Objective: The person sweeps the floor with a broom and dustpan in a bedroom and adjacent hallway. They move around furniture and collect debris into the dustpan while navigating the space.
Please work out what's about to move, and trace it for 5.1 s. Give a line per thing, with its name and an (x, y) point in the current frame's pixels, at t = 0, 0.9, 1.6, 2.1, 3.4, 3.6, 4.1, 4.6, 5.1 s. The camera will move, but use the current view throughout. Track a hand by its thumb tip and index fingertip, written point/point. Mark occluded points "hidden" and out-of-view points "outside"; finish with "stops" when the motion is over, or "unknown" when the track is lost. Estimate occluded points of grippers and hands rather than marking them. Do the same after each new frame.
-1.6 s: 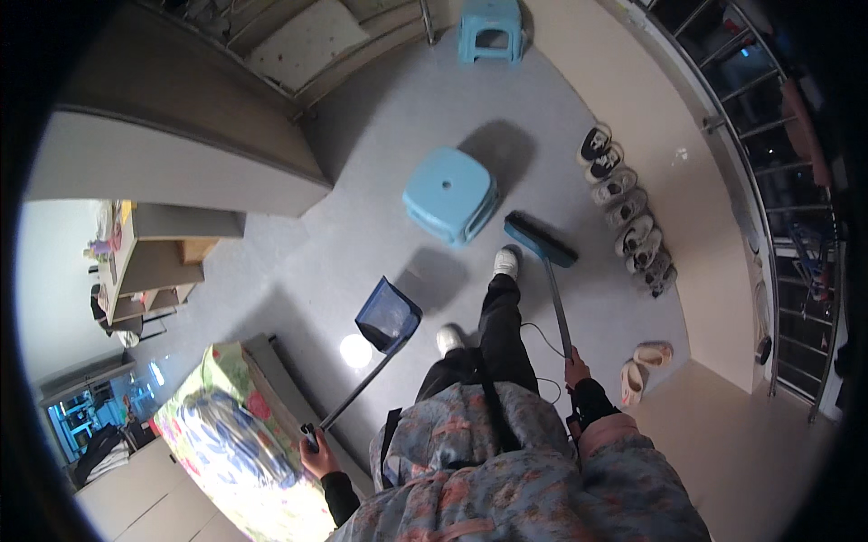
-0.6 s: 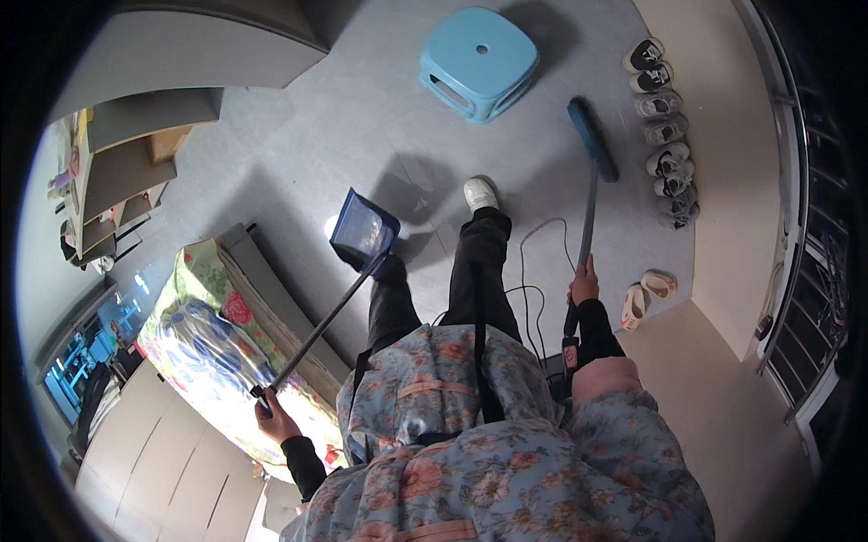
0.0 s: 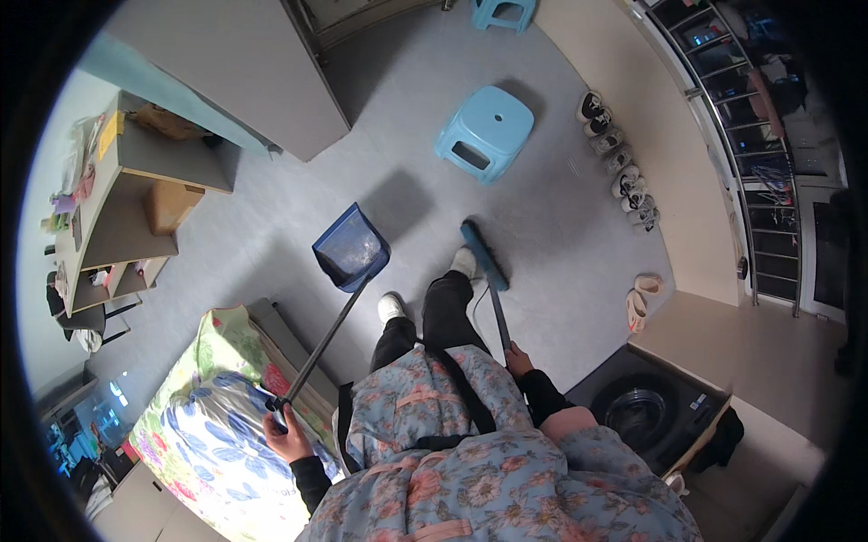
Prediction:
teal broom with gray handle: (484, 257) (513, 236) (427, 233) (297, 241) (216, 228) (184, 204) (181, 163) (179, 130) (196, 121)
dark blue long-handled dustpan: (351, 249) (307, 164) (305, 133) (239, 161) (131, 231) (130, 236) (122, 234) (127, 241) (134, 241)
left hand: (285, 404)/(282, 410) (193, 263)/(189, 272) (179, 163)/(174, 160) (154, 165)/(151, 161) (106, 275)/(104, 275) (108, 279)/(106, 279) (104, 291)/(102, 297) (106, 306)/(104, 314) (106, 320)/(105, 329)
right hand: (508, 348)/(508, 340) (492, 312)/(490, 309) (358, 312)/(368, 310) (231, 325)/(245, 325) (212, 325)/(224, 316) (189, 293)/(202, 281) (194, 208)/(203, 203) (198, 159)/(206, 155) (226, 141)/(231, 135)

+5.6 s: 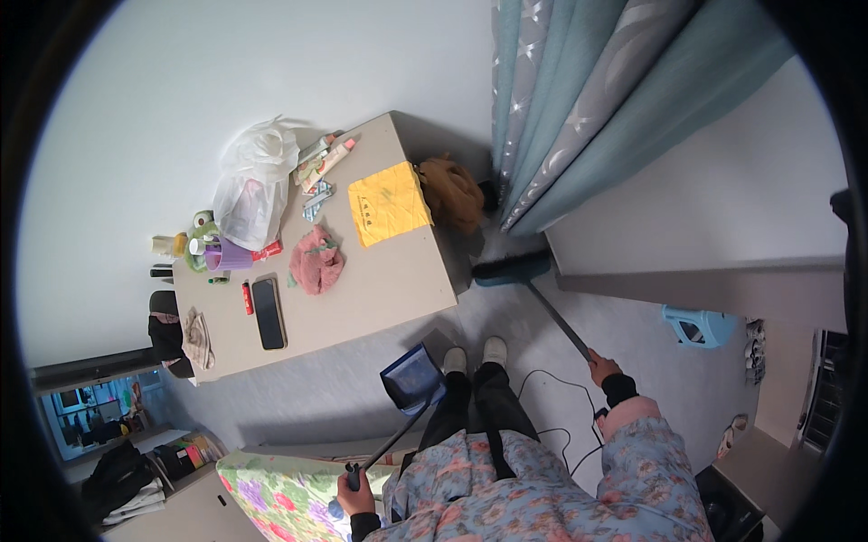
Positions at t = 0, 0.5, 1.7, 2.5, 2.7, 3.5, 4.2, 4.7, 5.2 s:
teal broom with gray handle: (514, 272) (511, 293) (508, 394) (580, 426) (566, 426) (410, 401) (471, 388) (396, 393) (344, 408)
dark blue long-handled dustpan: (412, 379) (417, 377) (380, 407) (423, 406) (415, 405) (325, 405) (324, 412) (305, 422) (282, 427)
left hand: (362, 471)/(354, 477) (359, 465)/(351, 471) (317, 441)/(308, 437) (316, 444)/(305, 442) (303, 439)/(293, 438) (262, 427)/(257, 419) (248, 439)/(241, 433) (239, 428)/(235, 417) (234, 428)/(235, 418)
right hand: (591, 365)/(591, 350) (586, 387)/(586, 372) (507, 496)/(517, 485) (529, 467)/(529, 465) (513, 461)/(513, 457) (382, 460)/(389, 455) (415, 434)/(423, 431) (344, 444)/(359, 442) (311, 459)/(321, 457)

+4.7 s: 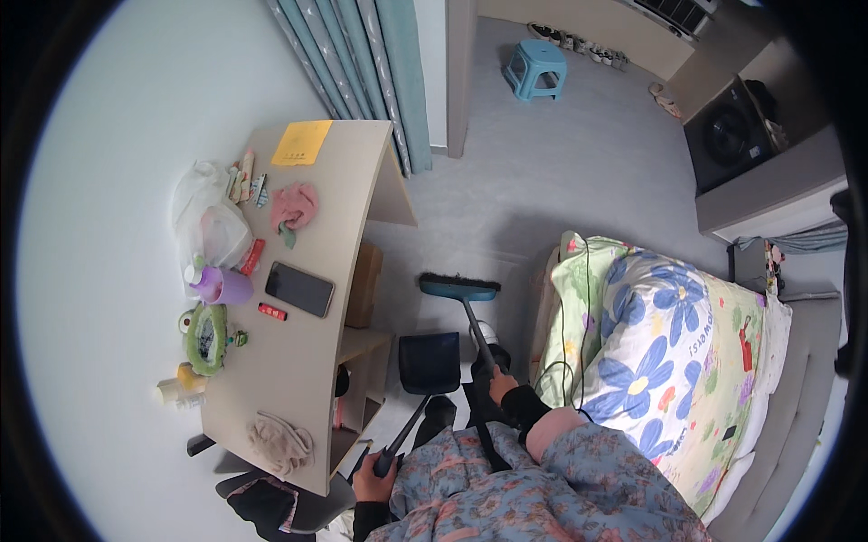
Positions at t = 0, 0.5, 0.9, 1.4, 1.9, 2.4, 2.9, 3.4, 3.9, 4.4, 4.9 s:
teal broom with gray handle: (460, 289) (449, 351) (455, 295) (474, 249) (457, 329) (442, 370) (427, 267) (417, 308) (452, 392) (451, 405) (475, 297)
dark blue long-handled dustpan: (430, 363) (422, 398) (435, 402) (433, 385) (416, 441) (397, 476) (397, 453) (411, 448) (395, 492) (391, 513) (407, 501)
left hand: (396, 460)/(381, 457) (394, 472)/(383, 462) (408, 476)/(395, 468) (419, 504)/(403, 502) (401, 524)/(388, 524) (390, 538)/(378, 537) (397, 534)/(387, 537) (399, 540)/outside outside outside outside
right hand: (491, 380)/(498, 365) (492, 432)/(496, 419) (517, 402)/(519, 388) (500, 324)/(502, 312) (505, 413)/(508, 397) (499, 431)/(501, 419) (454, 343)/(459, 333) (482, 386)/(482, 369) (513, 465)/(514, 452) (516, 477)/(517, 467) (494, 377)/(500, 363)

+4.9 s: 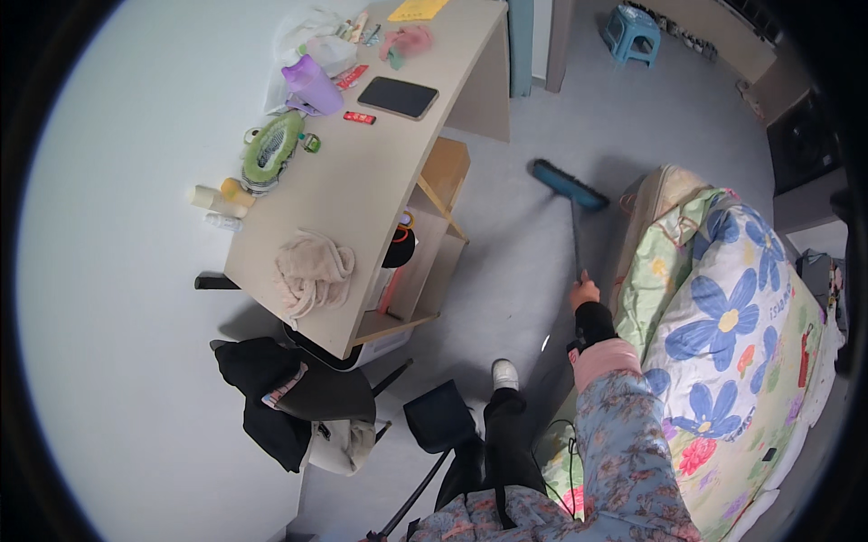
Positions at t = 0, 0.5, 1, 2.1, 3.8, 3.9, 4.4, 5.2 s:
teal broom with gray handle: (570, 187) (584, 236) (529, 344) (463, 320) (467, 456) (482, 455) (442, 509) (395, 509)
dark blue long-handled dustpan: (439, 417) (441, 425) (401, 445) (378, 478) (341, 529) (351, 531) (348, 541) outside
left hand: (382, 536)/outside (377, 534)/(369, 538) (353, 538)/(342, 536) outside outside outside outside outside
right hand: (576, 284)/(584, 271) (551, 349)/(567, 337) (472, 433)/(494, 424) (471, 397)/(477, 395) (465, 522)/(478, 514) (467, 514)/(478, 505) outside outside/(407, 539)

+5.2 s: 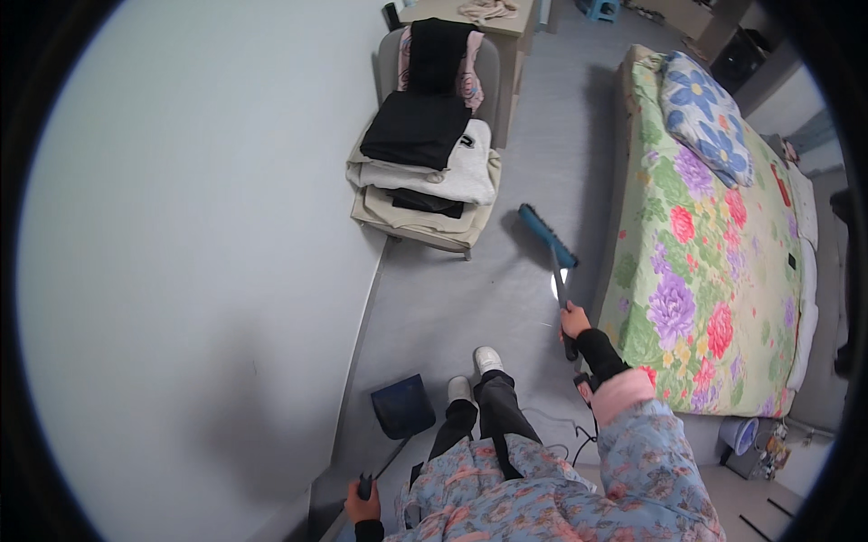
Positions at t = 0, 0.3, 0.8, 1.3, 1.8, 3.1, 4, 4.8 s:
teal broom with gray handle: (548, 238) (527, 226) (498, 323) (427, 373) (397, 287) (506, 420) (629, 482) (699, 470)
dark blue long-handled dustpan: (403, 408) (416, 404) (398, 416) (348, 446) (357, 470) (375, 451) (506, 430) (599, 369)
left hand: (375, 483)/(362, 484) (371, 497)/(360, 499) (348, 495)/(339, 497) (339, 513)/(331, 514) (357, 540)/outside (337, 498)/(329, 497) (434, 437)/(422, 431) (582, 349)/(569, 342)
right hand: (561, 310)/(560, 310) (542, 300)/(547, 290) (517, 422)/(522, 407) (479, 448)/(485, 434) (433, 344)/(436, 335) (528, 521)/(533, 510) (582, 515)/(581, 517) (658, 492)/(656, 492)

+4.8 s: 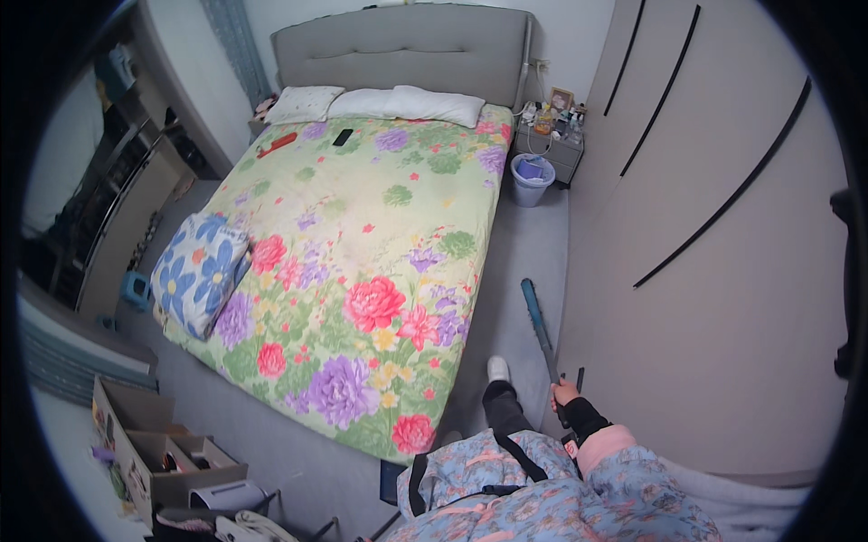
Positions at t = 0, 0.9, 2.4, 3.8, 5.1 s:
teal broom with gray handle: (537, 317) (538, 197) (538, 202) (513, 364) (499, 323)
dark blue long-handled dustpan: (391, 484) hidden hidden (397, 472) outside
left hand: (364, 512)/(357, 520) (418, 359)/(407, 370) (416, 415)/(406, 428) (361, 534)/(354, 541) outside
right hand: (551, 386)/(553, 384) (531, 245)/(540, 243) (567, 262)/(569, 258) (547, 424)/(545, 425) (525, 398)/(529, 385)

